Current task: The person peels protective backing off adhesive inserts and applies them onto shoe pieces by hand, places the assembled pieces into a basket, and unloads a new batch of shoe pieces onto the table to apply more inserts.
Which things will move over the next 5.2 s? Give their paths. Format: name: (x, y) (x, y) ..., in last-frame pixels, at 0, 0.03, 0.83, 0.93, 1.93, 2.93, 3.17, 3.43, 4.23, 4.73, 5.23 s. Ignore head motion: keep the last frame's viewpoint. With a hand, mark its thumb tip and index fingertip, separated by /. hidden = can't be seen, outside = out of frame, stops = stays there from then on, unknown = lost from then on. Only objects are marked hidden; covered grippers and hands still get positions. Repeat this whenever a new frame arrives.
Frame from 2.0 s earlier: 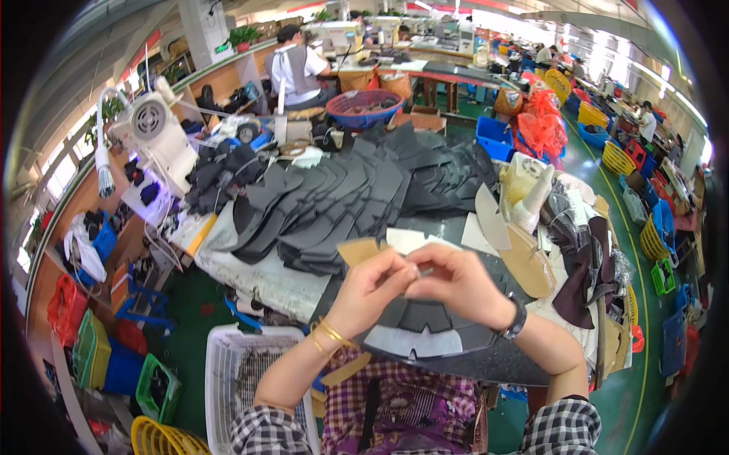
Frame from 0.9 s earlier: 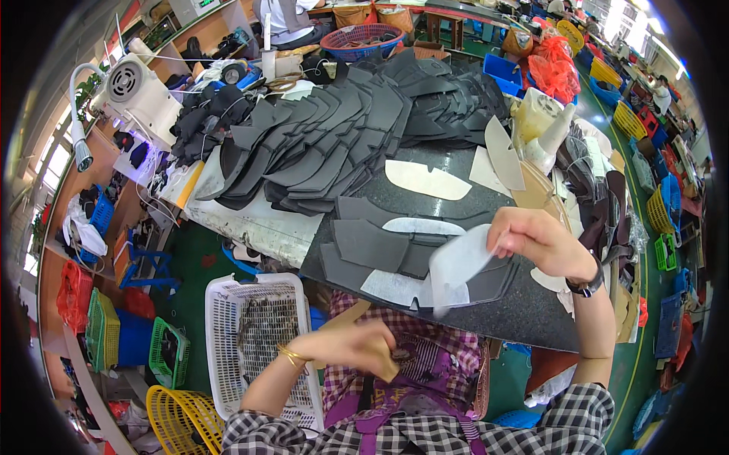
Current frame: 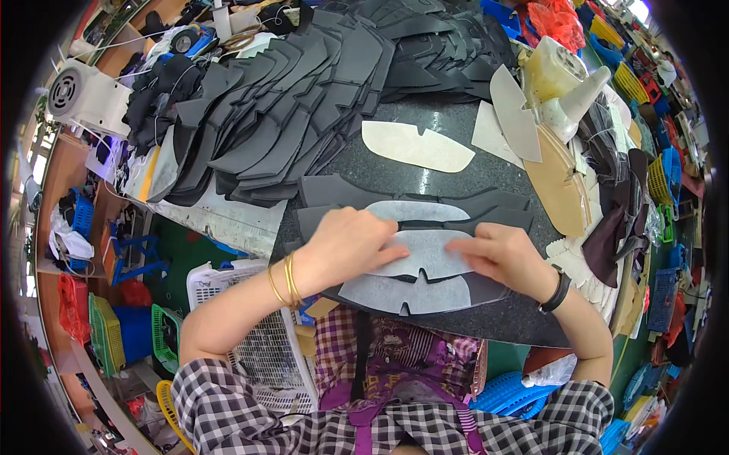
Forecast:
white adhesive insert: (423, 253) (423, 253) (444, 262) (419, 266) hidden hidden hidden hidden hidden hidden hidden
white adhesive insert: (418, 147) (418, 147) (418, 147) (418, 147) (441, 154) (419, 314) (358, 188) (346, 191) (335, 211) (396, 225) (422, 306)
black shoe piece: (423, 250) (423, 250) (439, 265) (423, 270) hidden hidden hidden hidden hidden hidden hidden
black shoe piece with white insert: (417, 208) (417, 208) (432, 254) (415, 260) hidden hidden hidden hidden hidden hidden hidden
black shoe piece: hidden hidden hidden hidden (175, 152) (372, 282) stops
tan backing paper: hidden hidden hidden hidden hidden hidden (369, 161) (372, 176) (358, 169) (401, 207) (312, 286)
left hand: (409, 254)/(377, 240) (404, 251)/(375, 234) (418, 284)/(414, 253) (401, 301)/(397, 269) (211, 107)/(206, 107) (393, 264)/(384, 271) (396, 211)/(391, 221) (370, 190)/(387, 207) (364, 206)/(372, 212) (400, 238)/(388, 227) (289, 280)/(293, 283)
right hand: (468, 262)/(456, 242) (469, 263)/(455, 244) (428, 352)/(417, 338) (430, 355)/(416, 342) (442, 140)/(442, 129) (397, 245)/(399, 218) (405, 224)/(403, 202) (406, 213)/(401, 187) (429, 196)/(417, 181) (431, 194)/(428, 205) (510, 227)/(508, 239)

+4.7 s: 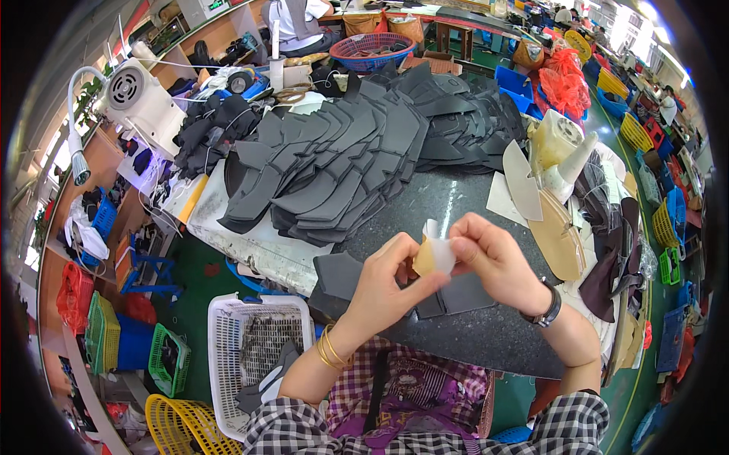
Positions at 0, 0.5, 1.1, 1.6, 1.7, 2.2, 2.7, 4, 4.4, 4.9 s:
white adhesive insert: (439, 250) (454, 303) (460, 340) (444, 324) (446, 324) (436, 319) (472, 329) (413, 293) (414, 297) (398, 295)
tan backing paper: (424, 259) (338, 324) (403, 379) stops
left hand: (429, 276)/(420, 267) (329, 308)/(332, 312) (424, 324)/(428, 313) (419, 305)/(418, 292) (421, 302)/(421, 291) (417, 290)/(424, 287) (370, 374)/(368, 360) (406, 297)/(381, 287) (403, 303)/(380, 286) (426, 358)/(425, 301)
right hand: (454, 241)/(451, 249) (513, 265)/(511, 277) (518, 313)/(489, 292) (443, 322)/(438, 297) (441, 317)/(440, 301) (435, 310)/(440, 296) (467, 315)/(464, 319) (451, 304)/(452, 279) (446, 308)/(433, 289) (439, 309)/(436, 272)

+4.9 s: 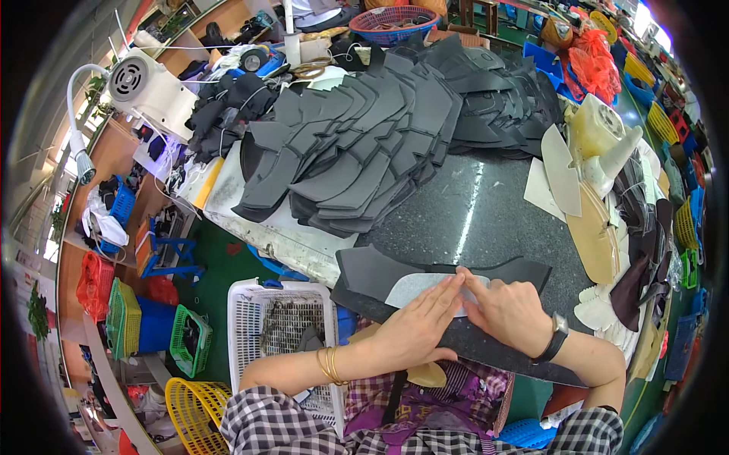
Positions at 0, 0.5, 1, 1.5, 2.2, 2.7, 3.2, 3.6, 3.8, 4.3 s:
white adhesive insert: (431, 291) (450, 299) stops
white adhesive insert: (560, 171) (563, 147) (543, 191) (543, 185) (486, 206) (477, 222) (489, 205) (494, 254) (493, 292) (466, 260)
black shoe piece: hidden hidden (304, 159) (454, 234) (461, 260) stops
black shoe piece: hidden hidden hidden (454, 203) hidden hidden (440, 223) stops
tan backing paper: hidden hidden hidden hidden hidden hidden (433, 196) (380, 255) (359, 361) (374, 343)
left hand: (454, 356)/(458, 296) (403, 218)/(404, 200) (309, 153)/(298, 144) (443, 256)/(442, 247) (432, 203)/(439, 211) (450, 211)/(452, 228) (461, 224)/(450, 224) (342, 266)/(360, 249) (364, 352)/(386, 328) (447, 260)/(416, 264)
right hand: (472, 305)/(471, 266) (541, 162)/(556, 158) (537, 171)/(540, 170) (533, 174)/(530, 162) (505, 208)/(501, 168) (465, 247)/(452, 201) (499, 202)/(489, 203) (539, 220)/(533, 233) (547, 262)/(528, 262) (500, 248)/(510, 236)

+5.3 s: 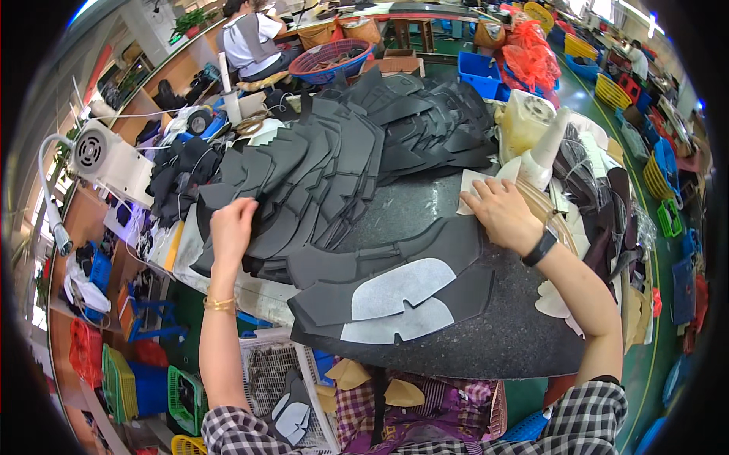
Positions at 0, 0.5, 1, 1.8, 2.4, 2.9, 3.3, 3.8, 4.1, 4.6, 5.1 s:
white adhesive insert: (487, 184) (425, 257) (403, 271) (401, 257) (442, 333) (433, 357) (424, 344) (452, 355) (424, 332) (432, 324) (429, 325)
black shoe piece: (222, 222) (418, 330) (421, 322) stops
tan backing paper: hidden hidden hidden (380, 249) (406, 393) stops
left hand: (255, 206)/(251, 200) (410, 317)/(415, 312) (383, 286)/(395, 290) (386, 284)/(383, 268) (403, 366)/(393, 333) (426, 336)/(425, 327) (404, 315)/(408, 313) (410, 379)/(402, 362) (399, 340)/(386, 335) (413, 329)/(384, 328) (419, 310)/(397, 283)
right hand: (487, 207)/(470, 194) (456, 257)/(427, 243) (431, 278)/(401, 269) (427, 245)/(426, 248) (498, 291)/(490, 295) (447, 361)/(438, 332) (439, 328)/(445, 321) (462, 327)/(460, 338) (495, 306)/(457, 312) (469, 329)/(481, 324) (471, 332)/(463, 315)

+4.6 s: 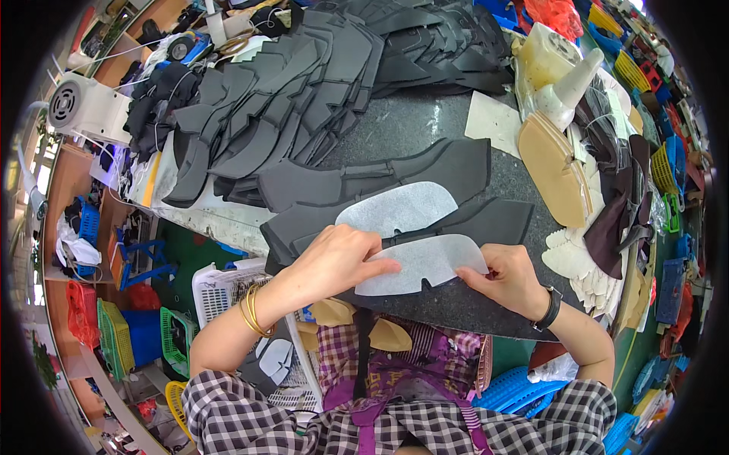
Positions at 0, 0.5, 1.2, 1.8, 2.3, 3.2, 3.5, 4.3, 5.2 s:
white adhesive insert: (396, 208) (396, 208) (396, 208) (396, 208) (396, 208) (396, 208) (396, 208) (396, 208) (414, 208)
white adhesive insert: (421, 264) (419, 266) (403, 271) (446, 254) stops
white adhesive insert: hidden hidden hidden (556, 165) (520, 232) (443, 201) (439, 212) (442, 298) (436, 292)
black shoe piece: (374, 176) (374, 176) (351, 88) (428, 292) (432, 292) (432, 292) (432, 292) (432, 292) (432, 285)
tan backing paper: hidden hidden hidden hidden hidden (416, 188) (405, 199) hidden (331, 313)
left hand: (399, 268)/(365, 265) (406, 245)/(381, 211) (331, 105)/(327, 83) (448, 263)/(454, 238) (417, 242)/(417, 255) (417, 198)/(413, 207) (416, 241)/(405, 218) (429, 291)/(408, 294) (426, 214)/(379, 190)
right hand: (462, 273)/(476, 268) (464, 277)/(457, 256) (457, 279)/(448, 261) (564, 147)/(561, 135) (598, 208)/(575, 243) (462, 194)/(452, 179) (470, 201)/(461, 209) (516, 314)/(505, 303) (450, 338)/(433, 322)

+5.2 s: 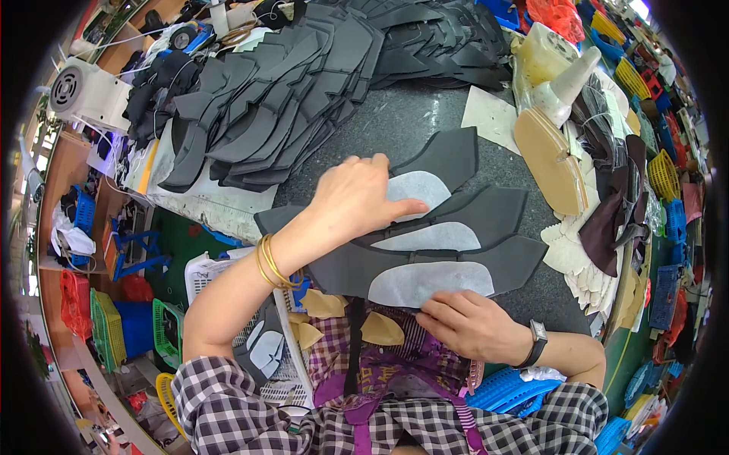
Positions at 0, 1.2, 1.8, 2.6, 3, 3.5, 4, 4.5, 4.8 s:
white adhesive insert: (431, 282) (265, 351) hidden hidden hidden hidden hidden hidden hidden
white adhesive insert: hidden hidden (533, 145) (471, 124) (457, 143) (465, 141) (455, 213) (412, 205) (436, 218)
white adhesive insert: hidden hidden hidden (462, 141) (448, 152) (460, 144) (475, 132) stops
black shoe piece: (427, 274) (262, 346) hidden hidden hidden hidden hidden hidden hidden
black shoe piece: hidden hidden (200, 127) (403, 225) (431, 258) stops
left hand: (422, 202)/(376, 178) (250, 356)/(240, 340) (212, 118)/(210, 112) (380, 259)/(403, 237) (427, 296)/(447, 281) (421, 253)/(422, 223) (380, 208)/(380, 203) (408, 223)/(385, 239) (290, 213)/(302, 226)
right hand: (444, 330)/(427, 312) (438, 324)/(423, 318) (540, 154)/(552, 150) (497, 141)/(480, 141) (438, 131)/(457, 114) (438, 105)/(439, 97) (431, 202)/(427, 185) (422, 249)/(421, 226) (493, 206)/(481, 219)

